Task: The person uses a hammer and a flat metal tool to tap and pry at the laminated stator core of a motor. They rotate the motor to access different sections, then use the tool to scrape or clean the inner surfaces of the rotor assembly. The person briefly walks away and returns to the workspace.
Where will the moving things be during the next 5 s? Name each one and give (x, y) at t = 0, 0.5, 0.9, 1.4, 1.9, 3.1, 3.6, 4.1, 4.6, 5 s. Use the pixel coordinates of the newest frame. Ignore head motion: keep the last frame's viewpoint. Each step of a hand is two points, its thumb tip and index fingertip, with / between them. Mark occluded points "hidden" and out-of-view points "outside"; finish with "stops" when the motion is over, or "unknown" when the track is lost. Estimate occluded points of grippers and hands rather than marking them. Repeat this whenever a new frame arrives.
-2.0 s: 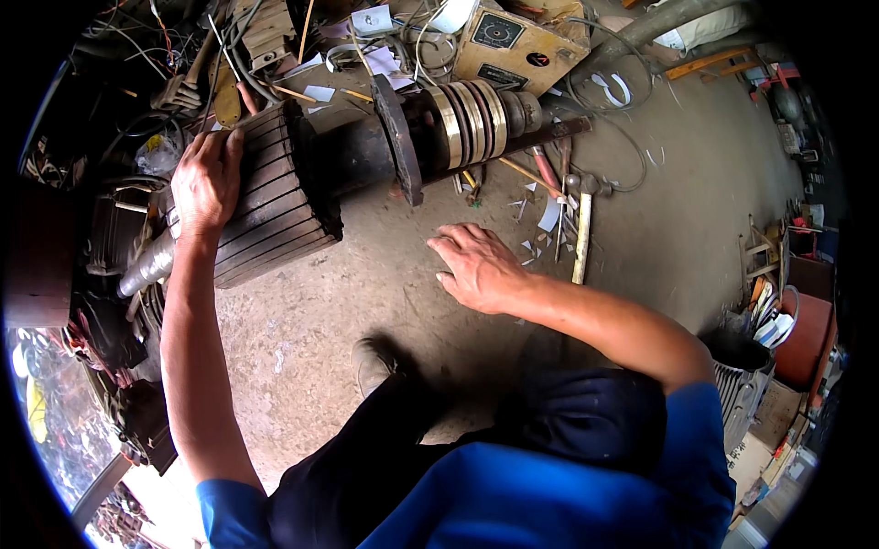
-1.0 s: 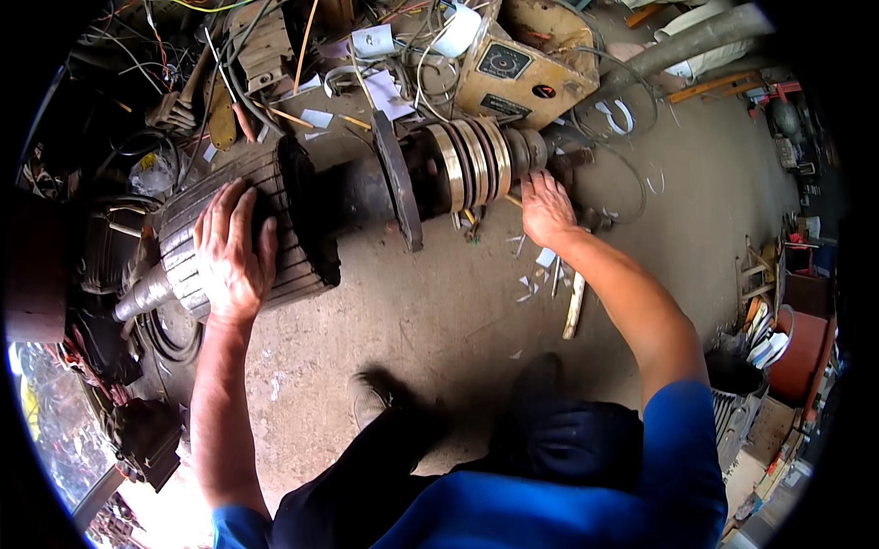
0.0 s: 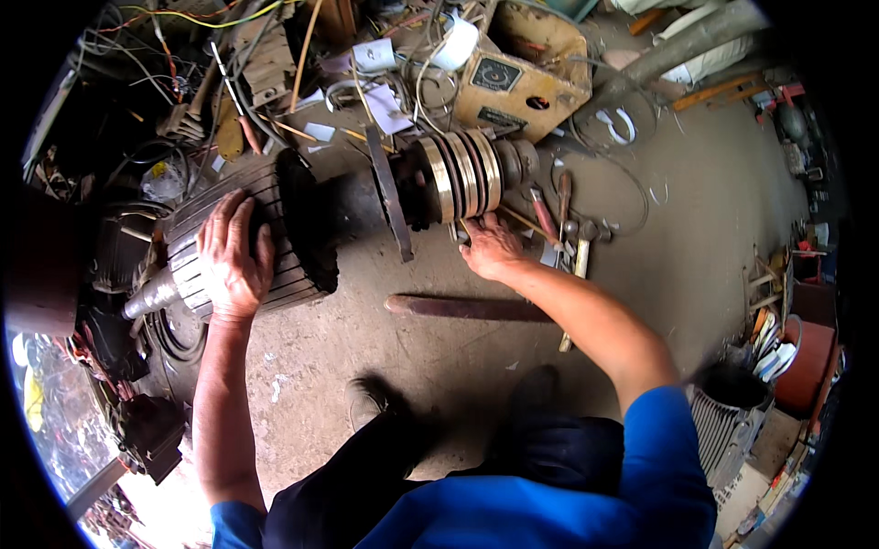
large motor rotor with shaft and brass rings: (279, 231) (277, 235) (282, 235) (300, 241) stops
piece of gray cable: (457, 233) (543, 235) (657, 246) (765, 298) (709, 389) (120, 519) hidden hidden hidden hidden
left hand: (259, 228)/(248, 197) (263, 230)/(250, 200) (263, 239)/(253, 202) (343, 509)/(338, 495) outside outside outside outside outside unknown
right hand: (461, 251)/(470, 224) (571, 290)/(575, 285) (711, 293)/(705, 279) (816, 326)/(807, 309) (776, 345)/(773, 332) (106, 521)/(107, 521) unknown

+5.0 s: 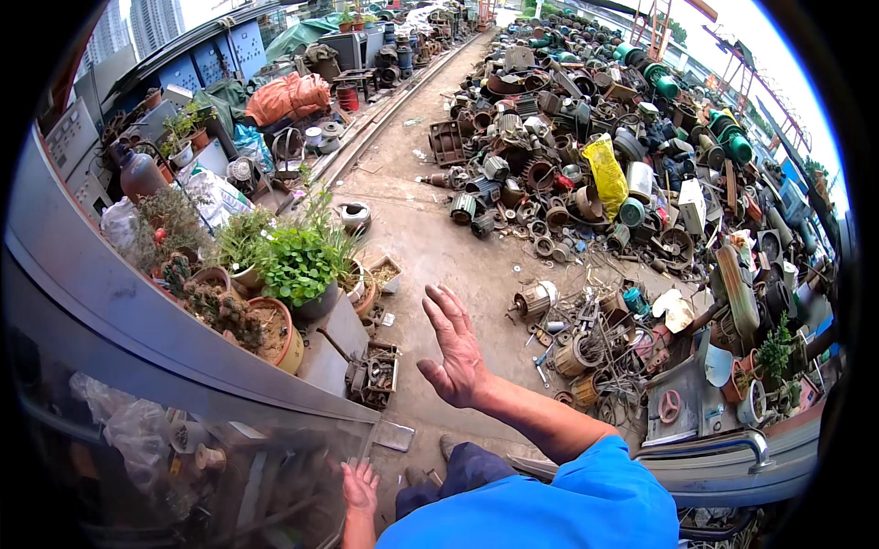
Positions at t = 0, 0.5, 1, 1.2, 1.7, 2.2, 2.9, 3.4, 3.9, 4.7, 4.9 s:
left hand: (342, 464)/(356, 457) (397, 452)/(401, 406) (323, 431)/(364, 405) (308, 472)/(334, 437) outside outside outside outside outside outside outside
right hand: (414, 367)/(427, 304) (413, 398)/(412, 392) (359, 475)/(337, 440) (371, 418)/(367, 418) (333, 519)/(339, 522) outside outside outside outside outside outside

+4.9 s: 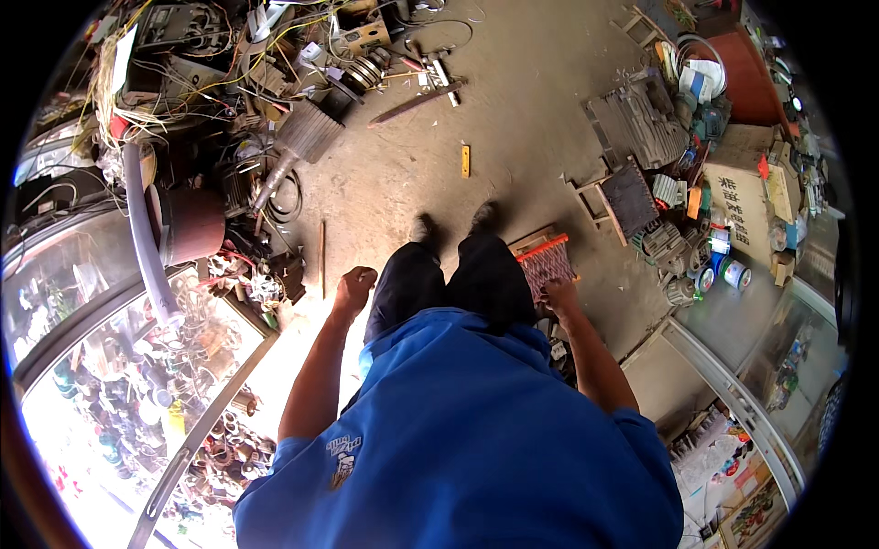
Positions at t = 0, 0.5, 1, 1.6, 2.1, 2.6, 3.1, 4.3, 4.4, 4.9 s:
left hand: (373, 270)/(375, 272) (336, 287)/(340, 289) (333, 286)/(334, 289) (325, 258)/(328, 260) (323, 317)/(329, 317) (351, 331)/(355, 333) (394, 246)/(389, 245) (732, 273)/(723, 283) (730, 296)/(720, 304) (741, 375)/(725, 373)
right hand: (547, 283)/(543, 285) (540, 328)/(539, 333) (535, 342)/(532, 344) (527, 324)/(526, 324) (521, 296)/(520, 297) (525, 306)/(527, 303) (567, 355)/(562, 356) (605, 384)/(595, 384) (639, 379)/(633, 379) (738, 458)/(735, 465)

